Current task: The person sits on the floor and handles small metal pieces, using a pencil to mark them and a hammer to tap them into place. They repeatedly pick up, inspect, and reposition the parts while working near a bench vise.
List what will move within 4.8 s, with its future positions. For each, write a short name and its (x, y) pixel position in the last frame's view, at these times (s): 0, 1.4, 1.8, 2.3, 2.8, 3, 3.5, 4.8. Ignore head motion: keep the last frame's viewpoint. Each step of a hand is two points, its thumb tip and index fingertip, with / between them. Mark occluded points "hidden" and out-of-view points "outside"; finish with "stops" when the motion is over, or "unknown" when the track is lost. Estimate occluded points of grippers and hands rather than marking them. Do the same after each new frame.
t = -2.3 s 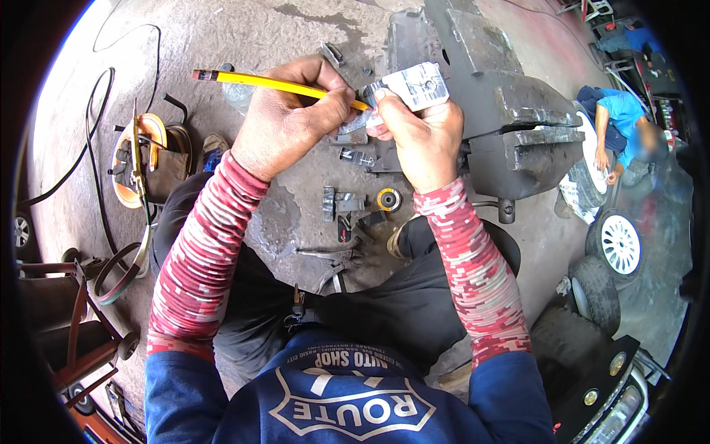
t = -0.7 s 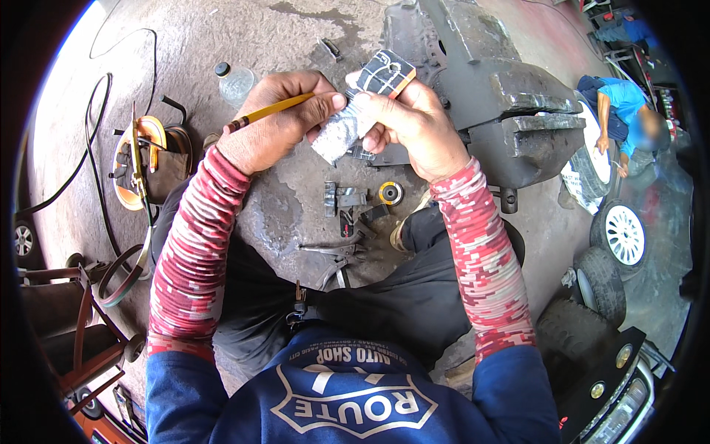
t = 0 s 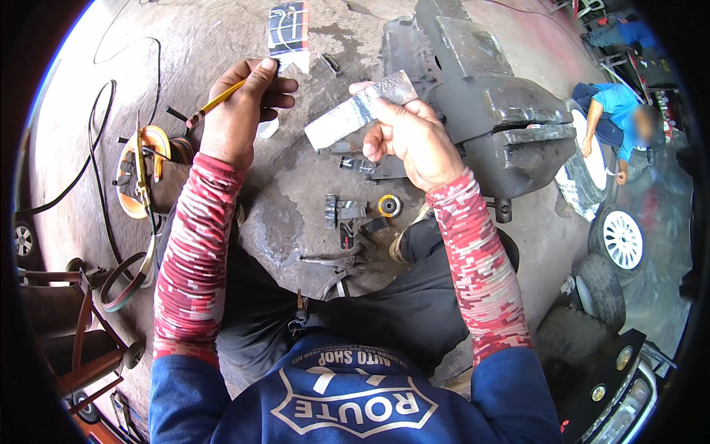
yellow pencil: (220, 100) (240, 107) (243, 106) (243, 110) (243, 108) (241, 109) (278, 118) (287, 129)
black and red cardboard template with tan back: (288, 31) (329, 56) (332, 54) (341, 58) (331, 53) (331, 52) (372, 89) (381, 92)
shiny metal strip: (359, 111) (384, 133) (364, 133) (369, 130) (370, 129) (381, 133) (357, 138) (360, 141)
left hand: (269, 61)/(280, 70) (303, 77)/(302, 95) (307, 74)/(306, 95) (310, 79)/(311, 100) (305, 74)/(304, 95) (305, 74)/(306, 94) (341, 103)/(336, 118) (343, 120)/(338, 125)
right hand: (383, 96)/(355, 96) (406, 79)/(366, 104) (373, 116)/(348, 125) (380, 110)/(353, 117) (393, 105)/(355, 114) (400, 103)/(362, 112) (393, 95)/(372, 115) (375, 102)/(359, 107)

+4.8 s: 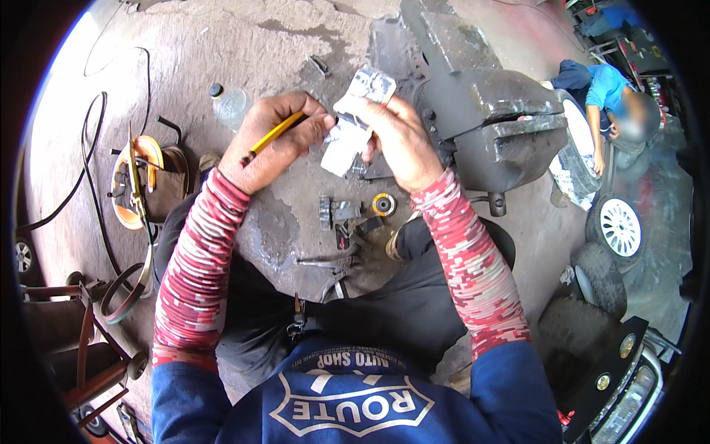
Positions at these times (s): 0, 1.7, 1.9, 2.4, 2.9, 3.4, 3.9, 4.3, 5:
yellow pencil: (275, 133) (270, 125) (240, 112) (268, 120) (203, 106) (181, 147) (196, 157) (196, 160) (199, 154)
black and red cardboard template with tan back: (367, 92) (355, 96) (323, 89) (354, 100) (298, 41) (249, 90) (269, 102) (268, 105) (265, 100)
shiny metal strip: (348, 142) (338, 143) (354, 128) (334, 146) (325, 150) (350, 207) (338, 196) (338, 197) (344, 189)
left hand: (330, 122)/(326, 127) (326, 115)/(320, 122) (303, 93)/(300, 104) (328, 118)/(323, 127) (265, 69)/(271, 79) (225, 114)/(233, 115) (246, 117)/(247, 125) stops
right hand: (361, 102)/(346, 108) (352, 100)/(343, 109) (355, 114)/(348, 120) (347, 114)/(342, 121) (321, 137)/(317, 150) (361, 198)/(361, 196) (347, 196)/(345, 202) (351, 197)/(349, 204) (335, 220)/(341, 211)

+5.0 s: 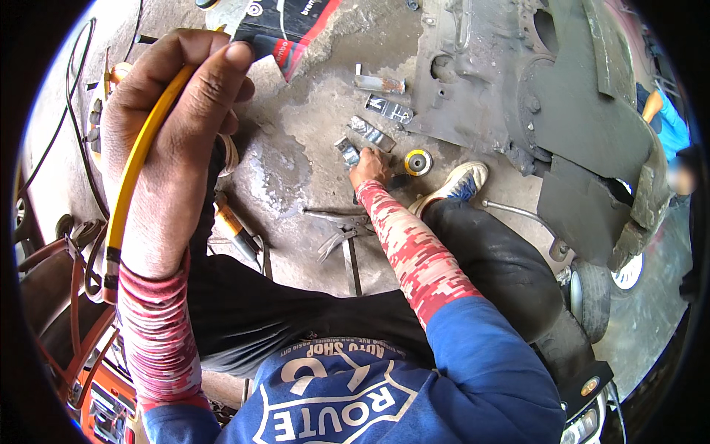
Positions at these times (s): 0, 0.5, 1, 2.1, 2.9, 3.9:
yellow pencil: (139, 153) (202, 100) (229, 77) (309, 97) (324, 107) (333, 78)
black and red cardboard template with tan back: (286, 27) outside (313, 48) (334, 101) (332, 99) (373, 129)
bent metal bracket with end flange: (351, 153) (356, 142) (422, 225) (475, 228) (479, 219) (471, 178)
left hand: (232, 51)/(242, 67) (268, 31)/(253, 39) (271, 54)/(257, 55) (319, 91)/(318, 81) (353, 101)/(337, 91) (402, 96)/(392, 100)
right hand: (355, 166)/(364, 156) (349, 157)/(351, 154) (404, 203)/(394, 185) (527, 150)/(460, 149) (546, 136)/(466, 145) (504, 156)/(465, 146)

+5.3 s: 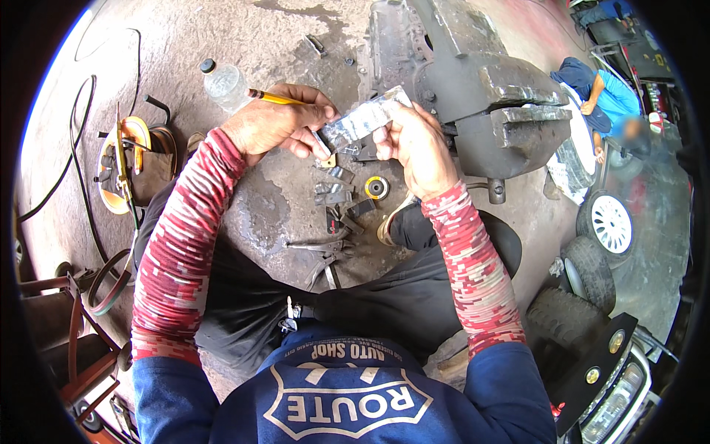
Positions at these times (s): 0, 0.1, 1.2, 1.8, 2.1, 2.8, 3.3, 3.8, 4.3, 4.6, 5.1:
yellow pencil: (278, 100) (279, 101) (279, 101) (272, 85) (201, 165) (201, 212) (201, 209) (198, 202) (212, 204) (217, 205) (222, 196)
black and red cardboard template with tan back: (326, 161) (326, 161) (326, 161) (326, 161) (326, 161) (326, 161) (329, 150) (305, 179) stops
bent metal bracket with end flange: (362, 121) (362, 121) (376, 144) (371, 190) (343, 219) (346, 167) (335, 167) (334, 194) (367, 209) (355, 199) (349, 194)
left hand: (334, 114)/(335, 119) (334, 117)/(336, 120) (308, 97)/(307, 96) (273, 85)/(275, 78) (220, 145)/(230, 129) (219, 178)/(232, 149) (218, 181)/(227, 148) (219, 171)/(234, 144) (233, 168)/(242, 149) (237, 172)/(245, 153) (239, 167)/(250, 148)
right hand: (395, 101)/(379, 112) (393, 102)/(378, 112) (391, 120)/(373, 126) (362, 194)/(364, 199) (346, 228)/(351, 230) (339, 169)/(345, 174) (326, 168)/(344, 170) (327, 193)/(337, 194) (362, 208)/(374, 210) (348, 203)/(358, 203) (345, 193)/(353, 198)

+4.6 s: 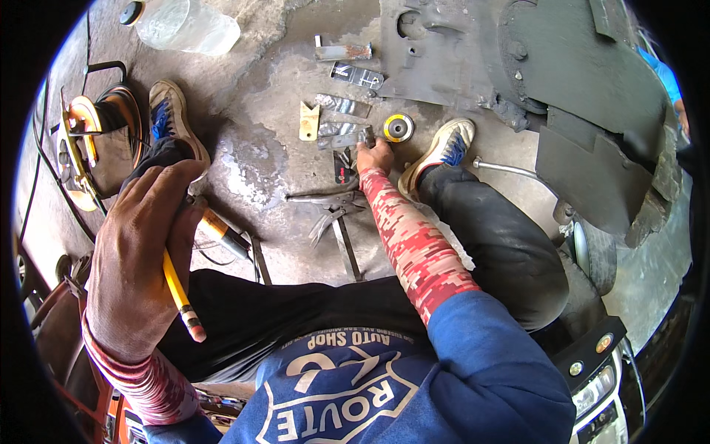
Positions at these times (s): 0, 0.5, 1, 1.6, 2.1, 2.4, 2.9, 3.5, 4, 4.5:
yellow pencil: (177, 291) (178, 274) (186, 277) (233, 186) (132, 54) hidden hidden hidden outside outside
bent metal bracket with end flange: (368, 138) (363, 132) (362, 95) (353, 108) (427, 178) (365, 51) outside outside outside outside
black cardboard template with white markings: (357, 75) (357, 75) (352, 75) (317, 103) (247, 261) hidden hidden hidden outside hidden
left hand: (188, 209)/(194, 167) (188, 211)/(197, 167) (171, 220)/(171, 180) (172, 162)/(183, 126) (185, 163)/(192, 120) unknown
right hand: (360, 142)/(373, 142) (358, 133)/(366, 138) (359, 100)/(379, 77) (338, 115)/(348, 113) (345, 152)/(325, 149) (442, 17)/outside outside outside outside unknown

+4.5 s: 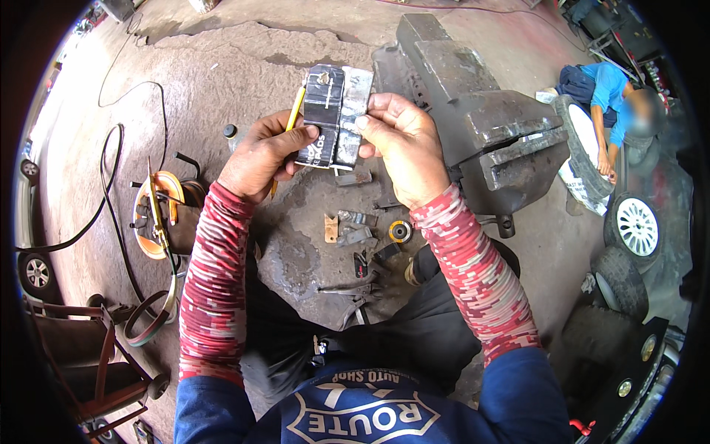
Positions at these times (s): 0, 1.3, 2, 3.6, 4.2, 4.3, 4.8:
yellow pencil: (292, 122) (308, 128) (307, 133) (324, 136) stops
bent metal bracket with end flange: (353, 118) (368, 124) (362, 132) (382, 122) stops
black cardboard template with white markings: (319, 117) (325, 123) (321, 131) (357, 113) stops
left hand: (315, 131)/(320, 132) (329, 140)/(336, 132) (327, 147)/(336, 135) (334, 158)/(342, 143) (337, 165)/(342, 158) stops
right hand: (363, 117)/(356, 107) (366, 123)/(358, 97) (371, 116)/(357, 111) (371, 107)/(374, 95) (377, 108)/(374, 98) (386, 107)/(379, 101) (394, 116)/(377, 102)

